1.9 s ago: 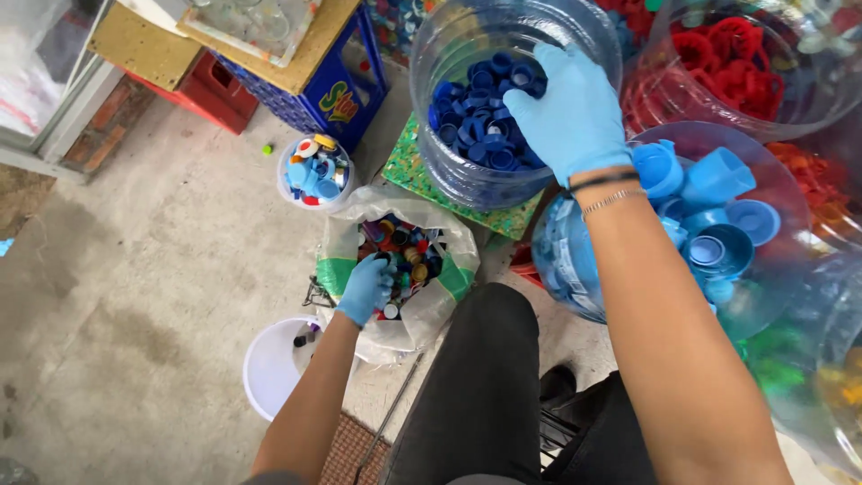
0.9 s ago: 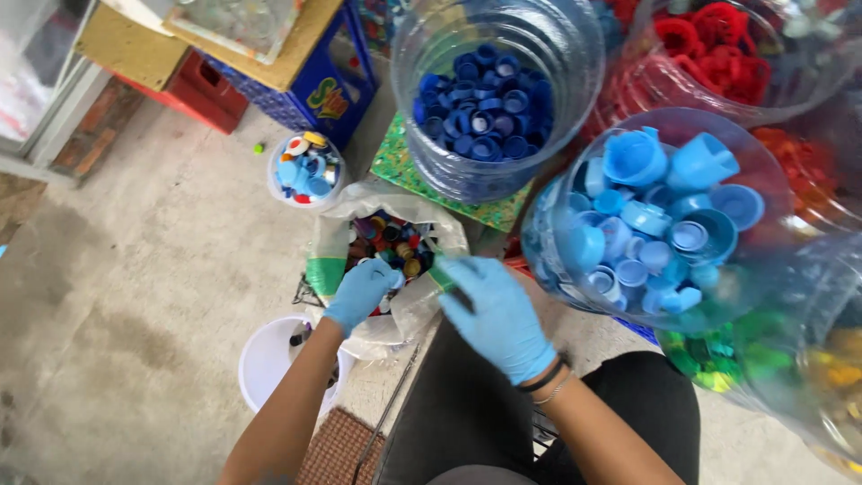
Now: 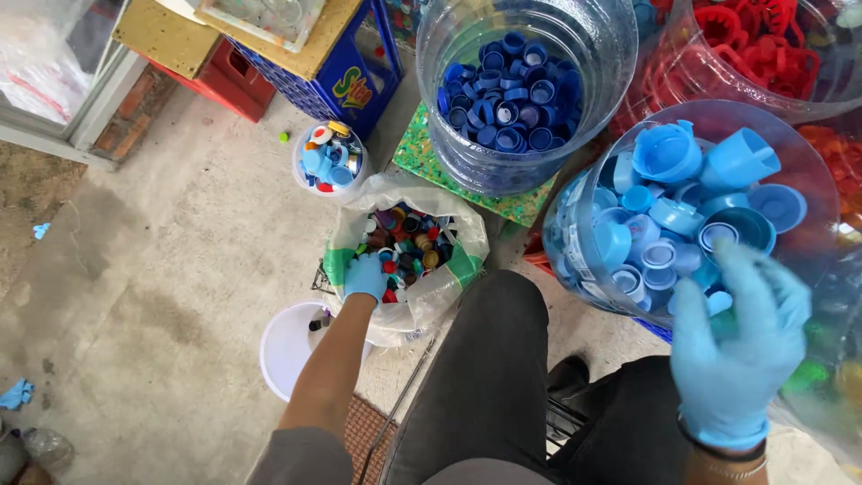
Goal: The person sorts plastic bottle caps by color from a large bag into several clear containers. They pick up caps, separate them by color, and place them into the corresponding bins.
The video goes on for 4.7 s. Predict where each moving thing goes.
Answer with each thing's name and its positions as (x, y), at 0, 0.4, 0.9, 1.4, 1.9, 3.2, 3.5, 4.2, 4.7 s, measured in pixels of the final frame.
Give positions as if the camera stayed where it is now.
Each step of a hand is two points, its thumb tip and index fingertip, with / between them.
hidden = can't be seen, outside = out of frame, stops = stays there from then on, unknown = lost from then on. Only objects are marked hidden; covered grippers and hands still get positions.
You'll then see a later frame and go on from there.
medium blue bottle cap: hidden hidden (471, 303) (694, 259) (716, 235) stops
teal blue bottle cap: hidden hidden hidden hidden hidden (412, 256) (421, 251) (494, 259) hidden
white bottle cap: hidden hidden hidden hidden hidden hidden (409, 243) (396, 253) (468, 253)
left hand: (382, 272)/(374, 263) (376, 270)/(378, 271) (475, 288)/(467, 284) (418, 238)/(426, 238) (399, 274)/(386, 247) (411, 246)/(421, 239) (413, 247)/(420, 233) (403, 267)/(400, 237) (476, 273)/(471, 231)
right hand: (690, 276)/(726, 242) (633, 312)/(651, 282) (471, 335)/(488, 282) (688, 262)/(729, 230) (652, 325)/(659, 301) (452, 298)/(449, 268) (414, 263)/(415, 236) (484, 267)/(491, 238) (726, 252)/(801, 209)

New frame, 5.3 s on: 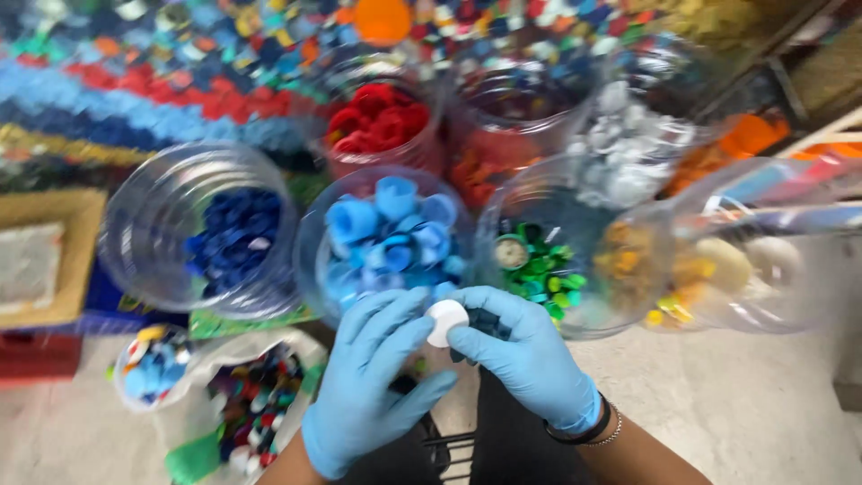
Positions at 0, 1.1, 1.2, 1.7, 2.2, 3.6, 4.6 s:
orange bottle cap: hidden hidden hidden hidden hidden (243, 378) (207, 398)
left hand: (452, 373)/(430, 320) (269, 388)/(263, 372) (262, 395)/(253, 382) (288, 408)/(264, 392) (308, 420)/(294, 413) (249, 383)/(246, 378) (219, 384)/(216, 381)
right hand: (450, 334)/(443, 298) (727, 87)/(713, 81) (702, 105)/(693, 89) (368, 388)/(348, 375) (231, 405)/(227, 399) (228, 373)/(249, 371) (206, 397)/(199, 386)

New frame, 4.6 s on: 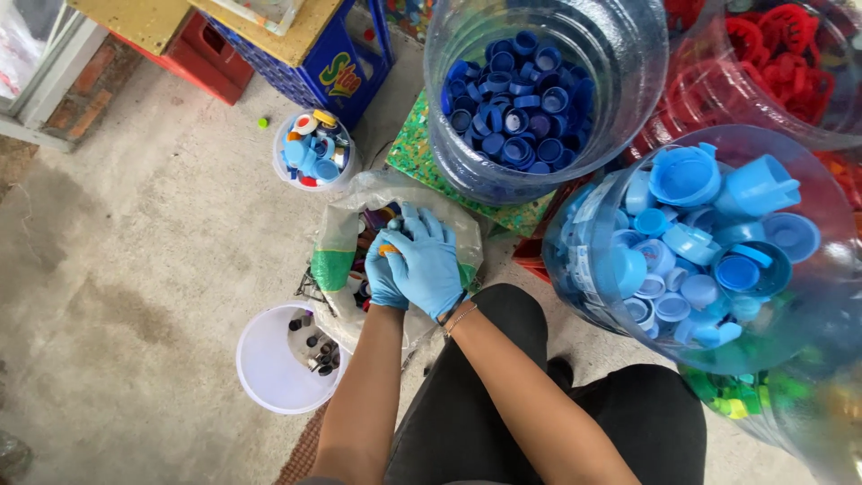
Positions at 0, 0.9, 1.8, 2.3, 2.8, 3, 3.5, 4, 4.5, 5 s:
orange bottle cap: (387, 249) outside outside outside hidden hidden hidden hidden hidden hidden
handful of mixed bottle caps: hidden (447, 300) (490, 337) (495, 348) (512, 349) (529, 367) (473, 351) (443, 331) (446, 317) (392, 300)
dark blue bottle cap: hidden (468, 302) (513, 341) (521, 352) (543, 359) (560, 380) (556, 305) hidden hidden hidden
black bottle cap: hidden hidden hidden (514, 339) (534, 343) (551, 359) (495, 344) (465, 323) (469, 319) (500, 297)
white bottle caps: hidden (445, 314) (487, 353) (494, 363) (513, 369) (533, 387) (478, 371) (450, 350) (451, 338) (402, 318)
left hand: (382, 230)/(384, 228) (444, 265)/(456, 267) (481, 298)/(514, 294) (487, 308)/(521, 302) (505, 310)/(543, 299) (539, 340)/(581, 307) (466, 326)/(504, 291) (415, 301)/(453, 264) (409, 286)/(449, 250) (360, 282)/(404, 242)
right hand: (388, 249)/(384, 232) outside outside outside outside (594, 424)/(604, 377) (536, 312)/(546, 276) (542, 182)/(547, 144) (476, 334)/(473, 321) (495, 302)/(495, 277)

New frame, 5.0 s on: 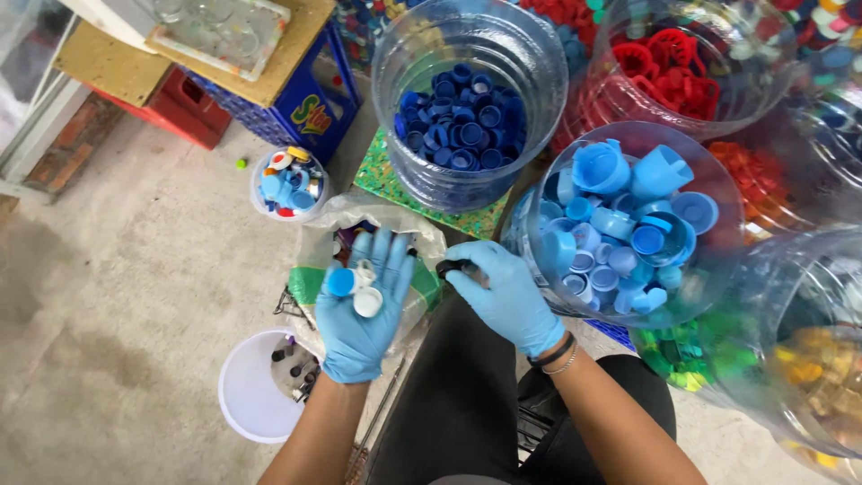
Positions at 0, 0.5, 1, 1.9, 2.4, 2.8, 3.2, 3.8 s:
handful of mixed bottle caps: (357, 286) (362, 286) (375, 284) (378, 274) (385, 271) (393, 264) (401, 264) (408, 268)
white bottle caps: (368, 302) (379, 294) (391, 288) (376, 271) (420, 263) hidden hidden hidden
left hand: (327, 269)/(365, 234) (321, 266)/(360, 233) (332, 272)/(372, 237) (366, 259)/(375, 247) (362, 265)/(379, 250) (382, 263)/(392, 239) (392, 238)/(409, 236) (389, 260)/(405, 251)
right hand: (445, 274)/(443, 251) (356, 305)/(351, 255) (370, 296)/(372, 264) (371, 280)/(367, 251) (408, 258)/(387, 243) (399, 276)/(403, 255) (396, 287)/(407, 247) (395, 282)/(410, 251)

